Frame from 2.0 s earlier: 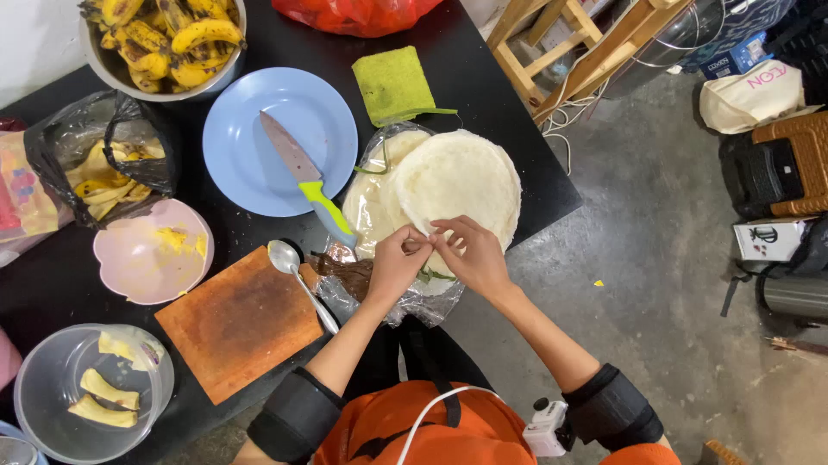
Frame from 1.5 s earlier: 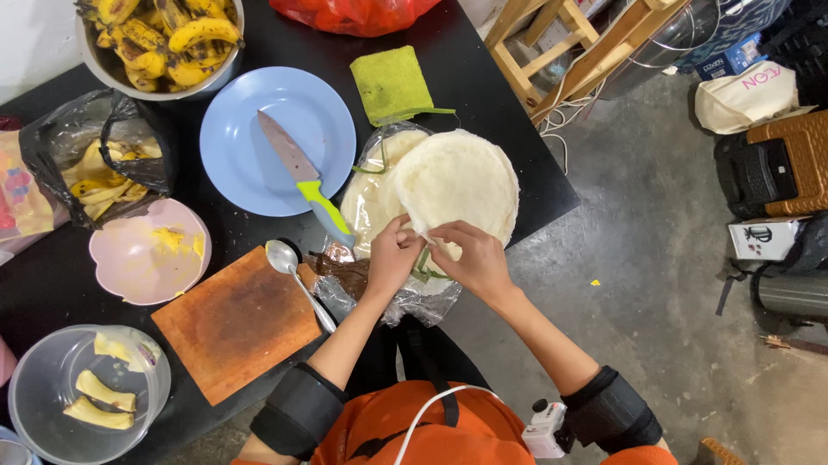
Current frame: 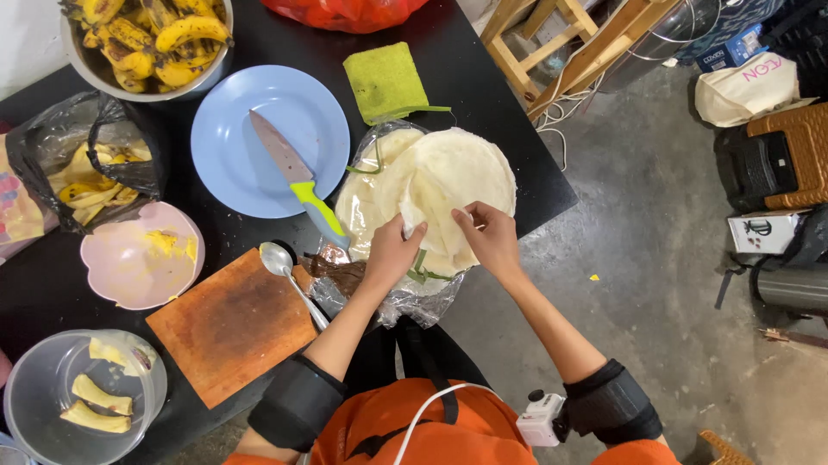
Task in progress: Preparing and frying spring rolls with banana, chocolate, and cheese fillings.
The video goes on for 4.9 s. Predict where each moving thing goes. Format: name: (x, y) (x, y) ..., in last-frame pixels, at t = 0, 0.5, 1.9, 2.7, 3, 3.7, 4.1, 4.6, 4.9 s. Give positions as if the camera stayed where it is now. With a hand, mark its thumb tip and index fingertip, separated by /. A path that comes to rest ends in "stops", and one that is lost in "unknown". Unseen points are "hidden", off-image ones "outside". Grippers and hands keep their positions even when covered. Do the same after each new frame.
thin round spring roll wrapper: (458, 191) (472, 207) (514, 163) (529, 163) (535, 157) (551, 130) (556, 131) (620, 72) (521, 151)
stack of round wrappers: (453, 195) (450, 202) (446, 207) (449, 210) (455, 208) (457, 209) (458, 208) (451, 205) (438, 211)
left hand: (426, 226)/(416, 228) (417, 232)/(408, 225) (407, 231)/(388, 245) (411, 231)/(387, 249) (411, 231)/(385, 244) (414, 232)/(388, 248) (414, 230)/(388, 248) (412, 227)/(392, 246) (414, 236)/(399, 217)
right hand: (455, 211)/(460, 221) (517, 181)/(518, 185) (580, 100)/(582, 107) (566, 112)/(569, 115) (567, 99)/(572, 102) (576, 69)/(586, 70) (587, 77)/(598, 75) (623, 34)/(632, 33) (564, 98)/(554, 94)

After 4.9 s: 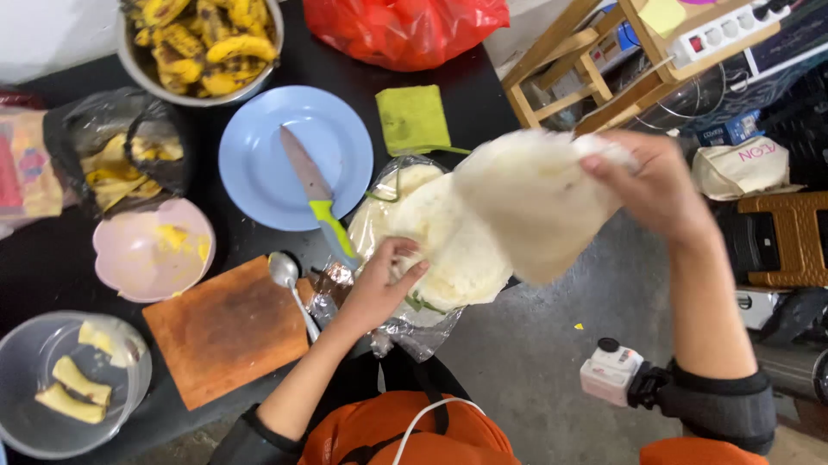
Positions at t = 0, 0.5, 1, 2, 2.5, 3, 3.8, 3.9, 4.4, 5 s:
thin round spring roll wrapper: (537, 200) (300, 317) (264, 285) (260, 312) (242, 321) stops
peeled banana slice: (80, 381) (80, 381) (80, 381) (80, 381) (78, 372) (106, 360) (88, 363) (75, 368) (194, 365) (240, 360)
left hand: (426, 267)/(413, 246) (259, 338)/(288, 308) (223, 342)/(226, 316) (224, 374)/(201, 342) (87, 372)/(33, 357) (93, 356)/(92, 334) (89, 360)/(66, 342) (66, 366)/(58, 352) (193, 371)/(189, 358) (220, 365)/(201, 342)
right hand: (586, 162)/(577, 157) (310, 384)/(278, 378) (271, 370)/(237, 363) (236, 409)/(216, 376) (156, 362)/(152, 357) (116, 389)/(114, 366) (130, 372)/(101, 361) (114, 370)/(92, 358) (194, 384)/(190, 369) (318, 325)/(323, 300)

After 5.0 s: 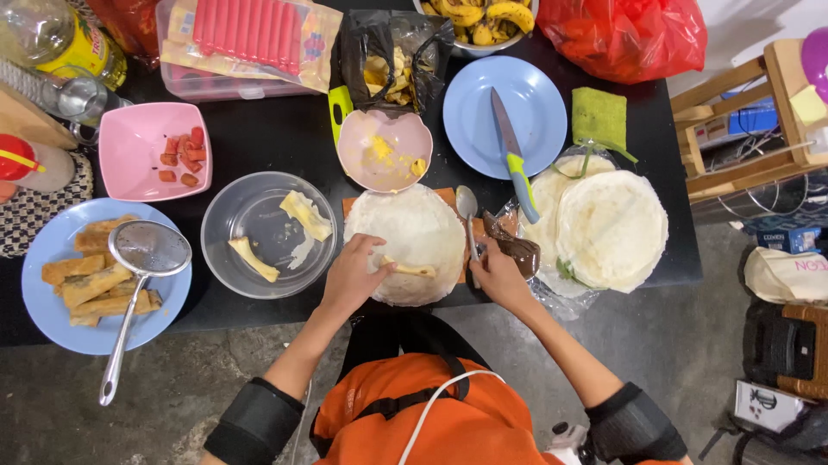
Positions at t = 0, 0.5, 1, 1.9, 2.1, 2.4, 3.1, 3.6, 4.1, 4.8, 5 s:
metal spoon: (470, 229) (418, 156) (398, 157) (429, 258) (439, 253) (440, 258) (435, 256) (443, 252) (423, 251) (419, 249) (441, 236)
left hand: (395, 266)/(381, 243) (385, 218)/(349, 190) (392, 217)/(355, 183) (378, 266)/(352, 228) (398, 269)/(395, 229) (410, 271)/(410, 232) (402, 274)/(395, 235) (389, 294)/(362, 244) (390, 293)/(356, 240) stops
right hand: (473, 261)/(479, 242) (447, 200)/(441, 159) (431, 181)/(421, 160) (470, 284)/(458, 266) (470, 277)/(462, 264) (469, 277)/(462, 265) (472, 284)/(461, 265) (473, 273)/(466, 259) (448, 259)/(440, 250) (443, 258)/(435, 249) (467, 249)/(459, 240)

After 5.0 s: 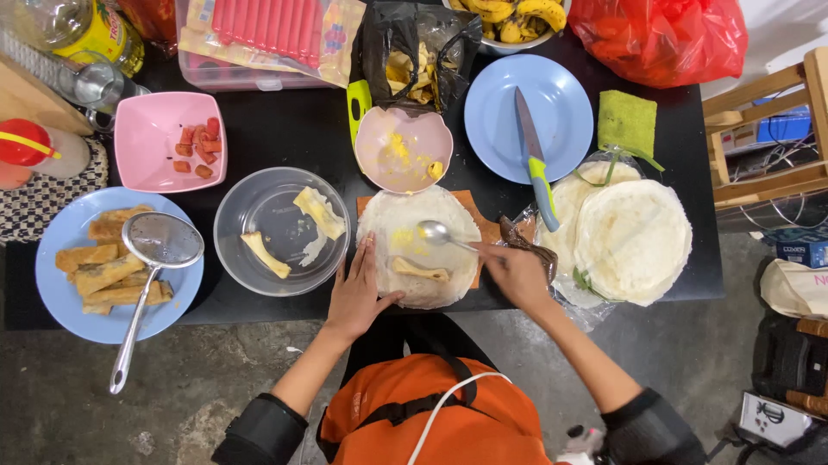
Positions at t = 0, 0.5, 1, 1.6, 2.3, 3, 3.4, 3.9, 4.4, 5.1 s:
metal spoon: (457, 242) (430, 256) (471, 239) (415, 165) (424, 170) stops
chocolate piping bag: (533, 253) (533, 253) (533, 253) (533, 253) (533, 253) (533, 253) (535, 260) (542, 280) (472, 338) (423, 338)
left hand: (401, 295)/(367, 240) (401, 302)/(369, 240) (390, 304)/(383, 249) (400, 296)/(405, 286) (409, 282)/(416, 249) (409, 280)/(417, 248) (410, 279)/(414, 253) (405, 291)/(394, 256) (398, 312)/(366, 261) (435, 378)/(433, 330)
right hand: (483, 256)/(475, 246) (456, 264)/(449, 256) (492, 253)/(485, 241) (441, 183)/(439, 171) (509, 281)/(515, 247) (485, 269)/(476, 253) (512, 264)/(521, 236) (536, 269)/(530, 257) (463, 295)/(450, 309) (420, 297)/(419, 311)

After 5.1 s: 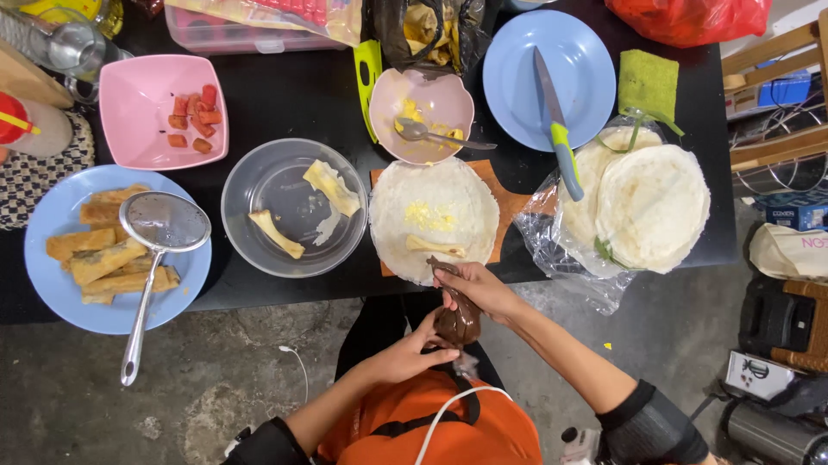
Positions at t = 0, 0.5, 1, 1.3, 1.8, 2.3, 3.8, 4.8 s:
chocolate piping bag: (455, 314) (445, 299) (448, 302) (448, 302) (442, 286) (435, 296) (468, 277) (482, 291)
left hand: (455, 355)/(449, 307) (453, 318)/(454, 307) (439, 314)/(459, 335) (438, 314)/(459, 327) (427, 289)/(448, 315) (418, 297)/(445, 322) (408, 286)/(419, 285) (411, 284)/(426, 288)
right hand: (438, 273)/(436, 287) (443, 257)/(438, 273) (443, 264)/(434, 268) (436, 261)/(436, 265) (439, 241)/(444, 252) (436, 256)/(439, 264) (441, 237)/(455, 253) (462, 259)/(468, 256)

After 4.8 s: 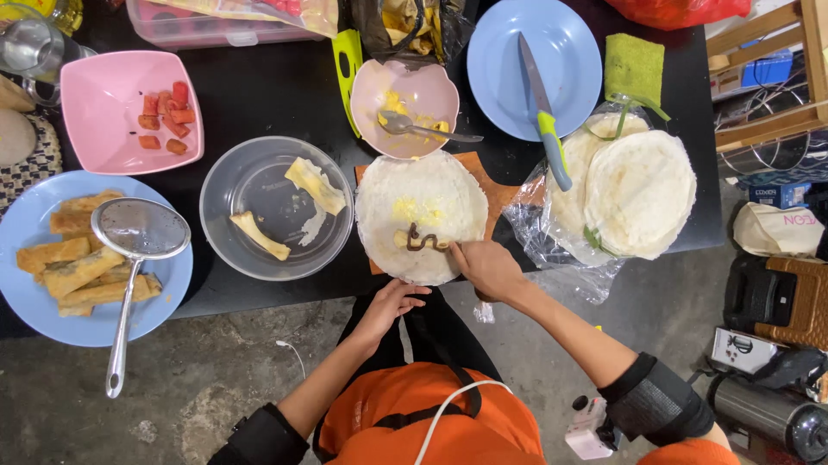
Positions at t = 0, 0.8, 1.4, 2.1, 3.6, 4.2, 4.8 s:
thin round spring roll wrapper: (422, 217) (418, 206) (423, 198) (436, 195) (438, 194) (440, 196) (437, 189)
chocolate piping bag: (480, 287) (528, 218) (553, 220) stops
left hand: (408, 283)/(422, 285) (405, 251)/(416, 266) (406, 230)/(417, 236) (414, 250)/(415, 231) (412, 237)/(412, 221) (413, 227)/(412, 220) (413, 224)/(416, 206)
right hand: (458, 255)/(464, 251) (507, 205)/(525, 197) (478, 251)/(473, 236) (448, 251)/(444, 235) (456, 238)/(453, 221) (464, 227)/(455, 217) (455, 221)/(449, 204)

